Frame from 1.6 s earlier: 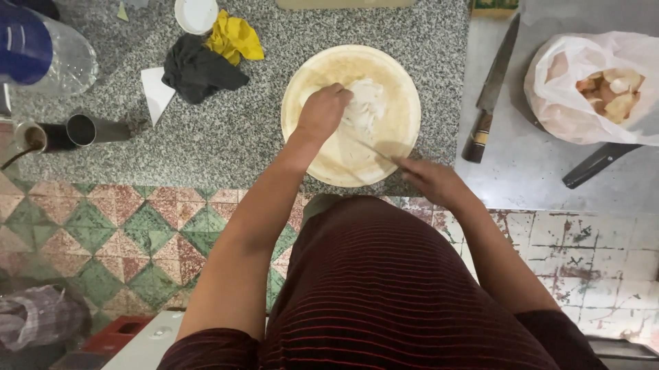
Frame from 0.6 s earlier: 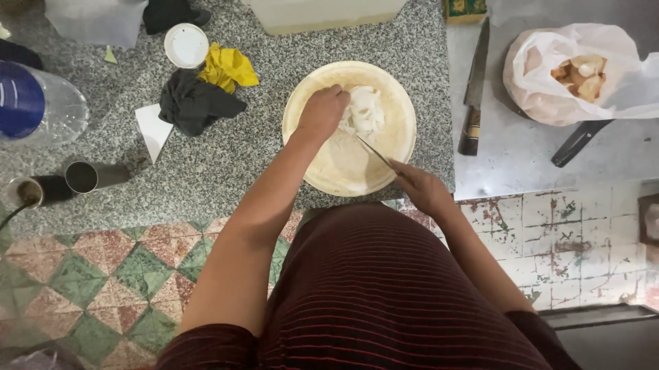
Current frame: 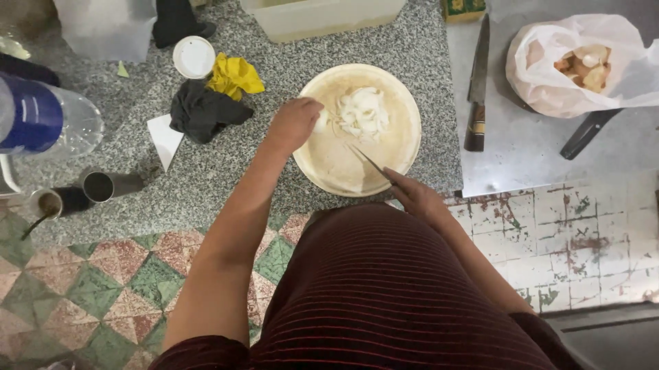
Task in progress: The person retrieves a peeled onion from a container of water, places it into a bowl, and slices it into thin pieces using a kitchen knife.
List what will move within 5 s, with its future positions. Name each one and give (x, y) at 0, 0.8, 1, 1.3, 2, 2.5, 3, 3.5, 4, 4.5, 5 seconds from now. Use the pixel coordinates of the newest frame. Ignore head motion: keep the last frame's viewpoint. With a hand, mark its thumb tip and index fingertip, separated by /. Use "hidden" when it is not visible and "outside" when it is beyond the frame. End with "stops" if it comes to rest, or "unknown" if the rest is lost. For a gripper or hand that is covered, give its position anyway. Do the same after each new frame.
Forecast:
small kitchen knife: (379, 170) (392, 166) (398, 172) (379, 159) (374, 158) (376, 160) (377, 163) (380, 165) (380, 168) (379, 168) (374, 166)
peeled white onion chunk: (319, 118) (347, 153) (350, 155) stops
left hand: (318, 115)/(321, 107) (350, 160)/(350, 146) (351, 161)/(351, 150) (358, 164)/(355, 154) (358, 163)/(355, 155) (359, 162)/(356, 155) (358, 162)/(356, 156) (358, 163)/(355, 157) stops
right hand: (389, 191)/(383, 168) (403, 188)/(396, 163) (406, 194)/(400, 169) (387, 171)/(376, 152) (388, 177)/(377, 159) (391, 180)/(380, 162) (392, 185)/(380, 165) (395, 187)/(383, 168) (396, 190)/(382, 170) (393, 189)/(379, 166) (388, 187)/(375, 164)

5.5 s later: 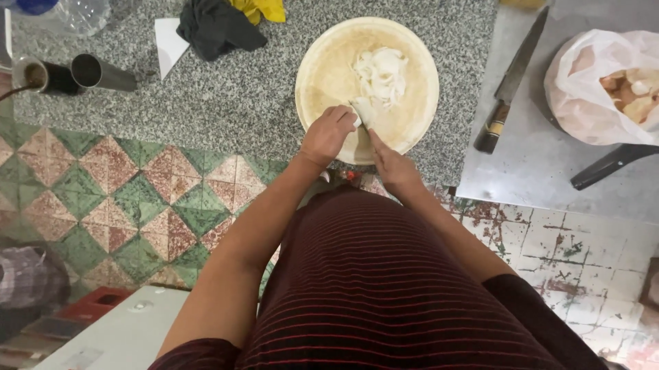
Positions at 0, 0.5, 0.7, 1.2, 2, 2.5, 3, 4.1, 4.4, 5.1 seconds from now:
small kitchen knife: (369, 131) (368, 140) (368, 132) (365, 133) (364, 133) (367, 135) (361, 132) (361, 135) (358, 130) (389, 162)
peeled white onion chunk: (353, 118) (353, 124) (352, 121) (351, 121) (351, 124) (351, 123) (350, 123) (350, 124) (347, 124) (327, 91)
left hand: (357, 127)/(354, 122) (358, 129)/(353, 122) (358, 129)/(354, 121) (358, 128)/(352, 123) (357, 129)/(351, 126) (357, 128)/(351, 125) (357, 128)/(350, 123) (357, 127)/(348, 125) (356, 127)/(347, 122) (359, 105)/(366, 98)
right hand: (372, 157)/(367, 130) (372, 159)/(365, 133) (373, 157)/(369, 128) (373, 159)/(368, 130) (371, 160)/(366, 131) (375, 162)/(370, 134) (370, 157)/(364, 130) (368, 161)/(364, 133) (366, 157)/(361, 129) (401, 186)/(394, 161)

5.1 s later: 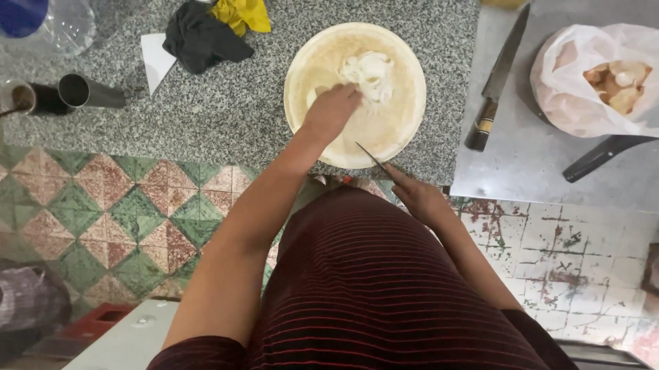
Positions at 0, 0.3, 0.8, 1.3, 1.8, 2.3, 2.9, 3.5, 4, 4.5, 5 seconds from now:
small kitchen knife: (382, 165) (383, 167) (382, 167) (381, 164) (380, 163) (383, 150) (388, 143) (382, 134) (384, 137) (393, 133) (391, 131)
left hand: (350, 110)/(357, 103) (351, 124)/(352, 114) (353, 111)/(350, 111) (354, 137)/(359, 117) (348, 94)/(347, 85) (342, 94)/(341, 92) (346, 97)/(346, 96) (347, 99)/(344, 102) (346, 100)/(343, 106) (348, 78)/(350, 66) (341, 61)/(351, 62)
right hand: (396, 189)/(388, 165) (393, 188)/(387, 165) (391, 190)/(385, 166) (393, 186)/(388, 166) (395, 182)/(386, 159) (396, 175)/(388, 153) (400, 165)/(393, 142) (393, 159)/(385, 139) (404, 163)/(396, 144) (400, 153)/(395, 134) (398, 154)/(397, 133)

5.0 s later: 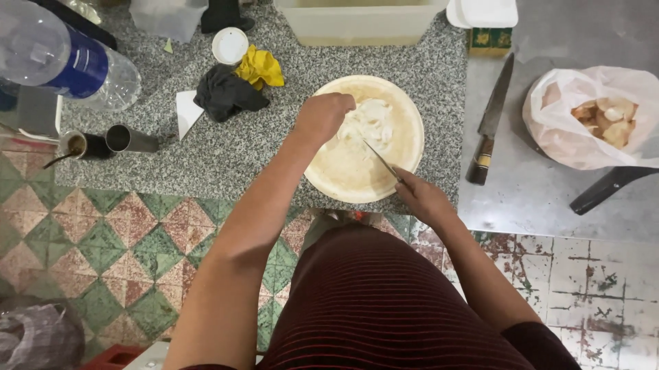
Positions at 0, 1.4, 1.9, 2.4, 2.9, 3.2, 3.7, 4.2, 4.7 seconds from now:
small kitchen knife: (389, 168) (365, 167) (366, 171) (363, 173) (362, 174) (364, 179) (362, 175) (360, 175) (356, 171)
left hand: (343, 109)/(352, 110) (353, 170)/(345, 158) stops
right hand: (396, 188)/(395, 170) (373, 188)/(367, 167) (374, 194)/(368, 173) (374, 194)/(367, 171) (371, 195)/(365, 173) (373, 201)/(367, 179) (370, 201)/(363, 177) (367, 198)/(360, 174) (365, 196)/(358, 170)

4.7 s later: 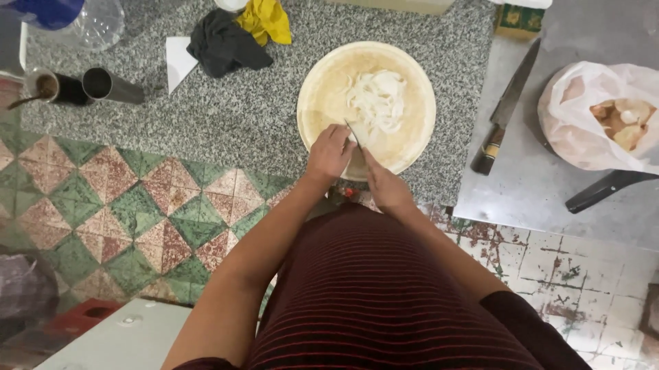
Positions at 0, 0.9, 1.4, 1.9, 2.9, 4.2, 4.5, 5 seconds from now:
small kitchen knife: (361, 148) (364, 154) (359, 149) (362, 156) (362, 157) (368, 160) (366, 152) (372, 158)
left hand: (356, 144)/(349, 136) (354, 144)/(346, 138) (354, 143)/(346, 140) (352, 145)/(346, 138) (351, 145)/(345, 138) (352, 143)/(348, 129) (345, 139)/(343, 128) (343, 145)/(340, 141)
right hand: (368, 175)/(364, 146) (371, 180)/(367, 152) (365, 178)/(362, 149) (368, 183)/(365, 155) (368, 184)/(365, 156) (378, 182)/(370, 160) (384, 176)/(374, 156) (393, 179)/(380, 158)

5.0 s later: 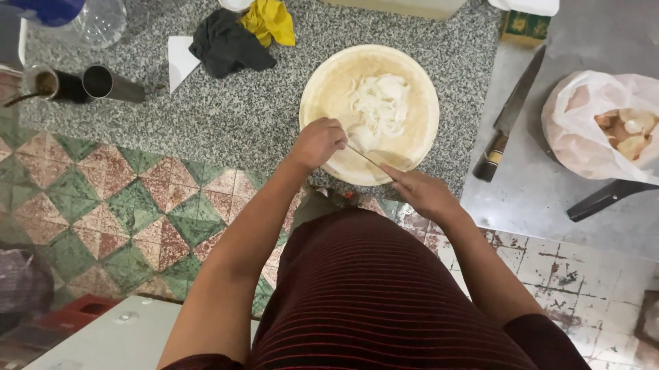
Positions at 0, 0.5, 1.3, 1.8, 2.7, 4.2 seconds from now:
small kitchen knife: (375, 163) (368, 159) (361, 158) (387, 159) (391, 169) (459, 156)
left hand: (346, 149)/(343, 144) (345, 149)/(342, 145) (347, 150)/(340, 146) (369, 147)/(376, 131) (365, 137)/(359, 136) (358, 119)/(368, 110)
right hand: (396, 185)/(383, 163) (385, 181)/(372, 159) (370, 178)/(358, 158) (401, 181)/(390, 160) (403, 193)/(395, 170) (452, 188)/(461, 161)

